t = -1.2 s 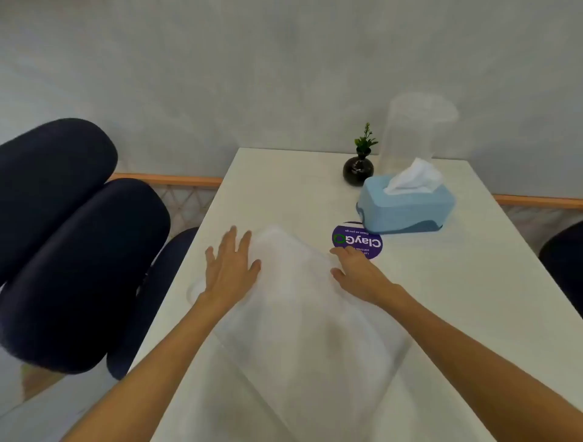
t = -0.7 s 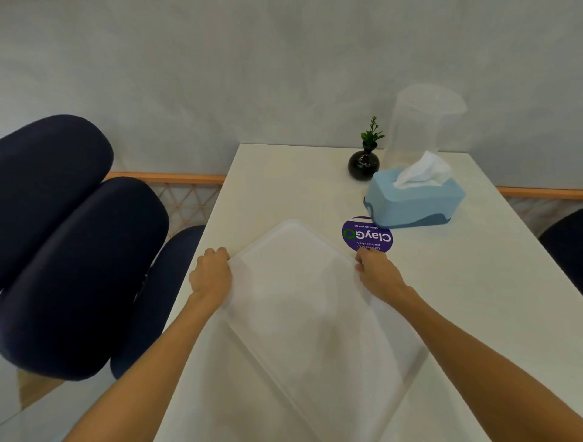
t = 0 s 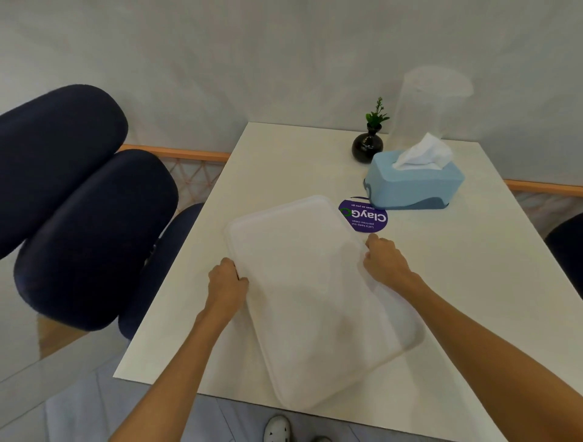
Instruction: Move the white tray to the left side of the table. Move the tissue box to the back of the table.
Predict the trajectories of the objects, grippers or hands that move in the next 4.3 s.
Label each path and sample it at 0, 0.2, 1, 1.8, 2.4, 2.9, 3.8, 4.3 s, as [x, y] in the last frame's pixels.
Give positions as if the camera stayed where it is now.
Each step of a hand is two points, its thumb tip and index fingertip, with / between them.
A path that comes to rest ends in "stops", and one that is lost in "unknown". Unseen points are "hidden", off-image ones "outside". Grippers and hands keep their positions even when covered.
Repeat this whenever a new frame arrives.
white plastic tray: [314, 287] [301, 275] [260, 231] [258, 224] stops
light blue tissue box: [414, 179] [414, 179] [414, 179] [414, 179] [414, 179] [414, 179] [353, 133] [281, 123]
left hand: [242, 280]/[238, 272] [231, 255]/[233, 252] [213, 203]/[210, 206] [312, 177]/[311, 161] [373, 159]/[360, 176] [394, 161]/[380, 182] [322, 120]/[318, 123] [252, 103]/[262, 114]
right hand: [367, 254]/[370, 244] [359, 254]/[362, 247] [317, 228]/[322, 228] [396, 217]/[399, 220] [463, 166]/[452, 175] [457, 164]/[443, 173] [389, 130]/[387, 129] [305, 118]/[311, 124]

